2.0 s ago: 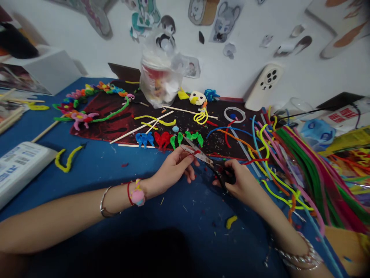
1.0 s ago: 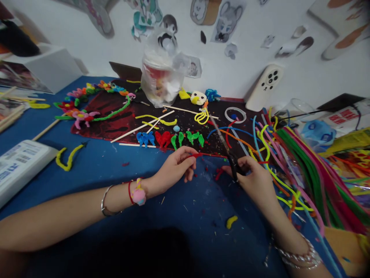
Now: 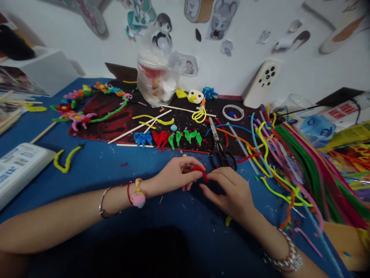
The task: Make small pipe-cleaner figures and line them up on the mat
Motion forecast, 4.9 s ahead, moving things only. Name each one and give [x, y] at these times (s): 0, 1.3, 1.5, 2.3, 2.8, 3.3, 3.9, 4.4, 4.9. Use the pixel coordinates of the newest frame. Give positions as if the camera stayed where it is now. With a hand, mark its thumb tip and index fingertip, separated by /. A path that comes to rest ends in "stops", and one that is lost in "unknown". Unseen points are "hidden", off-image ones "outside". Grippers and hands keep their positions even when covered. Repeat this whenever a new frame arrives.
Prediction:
short red pipe-cleaner piece: [201, 171] [201, 182] [202, 186] [206, 178] [207, 179] [206, 179] [204, 184] [202, 185] [202, 180]
left hand: [203, 174]/[206, 173] [203, 176]/[203, 179] [204, 177]/[204, 180] [204, 178]/[203, 185] [207, 179]/[203, 188] [202, 180]/[202, 186] [204, 173]/[202, 181] [206, 184]/[208, 190] [204, 184]/[205, 193]
right hand: [205, 185]/[204, 181] [206, 181]/[205, 183] [203, 182]/[201, 188] [205, 182]/[207, 193] [209, 183]/[209, 194] [207, 181]/[208, 194] [208, 183]/[205, 198] [215, 177]/[208, 200] [205, 183]/[204, 183]

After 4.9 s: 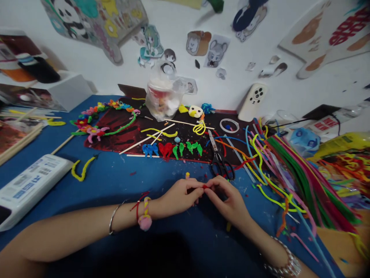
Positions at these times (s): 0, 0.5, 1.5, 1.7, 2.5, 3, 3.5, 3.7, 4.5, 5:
short red pipe-cleaner piece: [205, 187] [208, 189] [209, 193] [210, 191] [213, 192] [212, 196] [211, 189] [212, 189] [212, 192] [208, 188]
left hand: [207, 190]/[208, 199] [209, 193]/[206, 196] [210, 196]/[207, 199] [211, 196]/[208, 204] [210, 195]/[206, 207] [209, 194]/[201, 206] [209, 191]/[205, 200] [208, 192]/[203, 201] [209, 195]/[211, 196] [207, 191]/[207, 194]
right hand: [207, 190]/[207, 189] [214, 193]/[212, 190] [212, 187]/[214, 202] [212, 184]/[212, 198] [219, 188]/[219, 200] [218, 197]/[215, 208] [217, 182]/[213, 197] [218, 182]/[213, 188] [216, 191]/[216, 189] [212, 192]/[207, 186]

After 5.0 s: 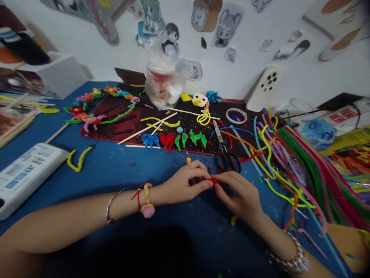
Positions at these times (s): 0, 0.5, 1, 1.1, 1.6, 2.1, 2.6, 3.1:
left hand: [213, 184]/[211, 187] [214, 188]/[213, 191] [213, 187]/[214, 185] [212, 190]/[214, 183] [210, 183]/[211, 190] [209, 187]/[206, 193] [206, 187]/[201, 195] [206, 191]/[221, 186]
right hand: [217, 185]/[212, 179] [216, 185]/[216, 191] [218, 183]/[217, 189] [217, 185]/[218, 193] [217, 185]/[215, 185] [215, 185]/[215, 190] [212, 188]/[212, 190] [214, 188]/[215, 192]

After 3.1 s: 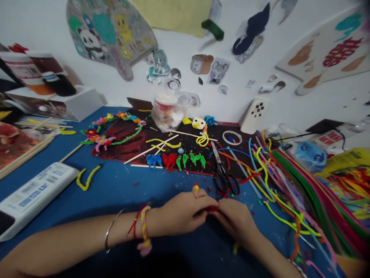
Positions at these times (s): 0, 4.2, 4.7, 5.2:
short red pipe-cleaner piece: [212, 209] hidden [195, 186] [210, 205]
left hand: [206, 213]/[220, 208] [173, 159]/[170, 160] [192, 179]/[193, 179] [207, 200]/[212, 200]
right hand: [213, 210]/[215, 214] [206, 210]/[201, 213] [213, 209]/[207, 199] [209, 207]/[207, 223]

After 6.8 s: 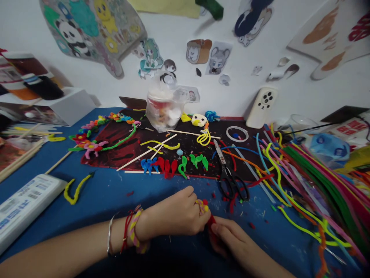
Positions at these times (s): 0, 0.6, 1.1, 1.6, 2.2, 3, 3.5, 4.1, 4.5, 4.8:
short red pipe-cleaner piece: [212, 224] [213, 225] [213, 226] [213, 214] [167, 168] stops
left hand: [203, 218]/[198, 216] [208, 220]/[200, 223] [208, 218]/[199, 224] [209, 210]/[201, 221] [164, 156]/[170, 150] [150, 150]/[151, 150] unknown
right hand: [209, 220]/[216, 242] [209, 220]/[216, 242] [207, 220]/[215, 242] [211, 216]/[209, 232] [207, 223]/[212, 242] [205, 228]/[210, 243] stops

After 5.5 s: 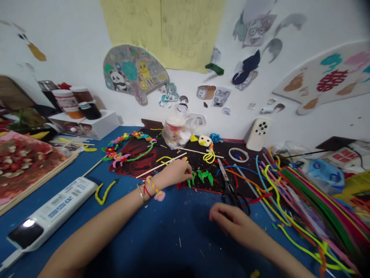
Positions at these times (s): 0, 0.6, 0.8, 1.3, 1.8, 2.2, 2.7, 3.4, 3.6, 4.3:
green pipe-cleaner figure: [201, 175] [195, 180] [194, 182] [199, 180] stops
left hand: [193, 176]/[191, 178] [190, 175]/[192, 176] [190, 175]/[191, 176] [191, 177]/[190, 177] [191, 168]/[189, 172] [191, 164]/[191, 167] [192, 164]/[192, 167] [192, 170]/[196, 170] [192, 174]/[194, 173] [191, 169]/[192, 168]
right hand: [211, 210]/[211, 220] [194, 174]/[194, 175] [194, 175]/[193, 176] [200, 174]/[200, 174] [210, 179]/[203, 175] [208, 170]/[204, 171] [205, 171]/[201, 170] [206, 171]/[200, 167] [213, 174]/[207, 167] [214, 173]/[206, 173]

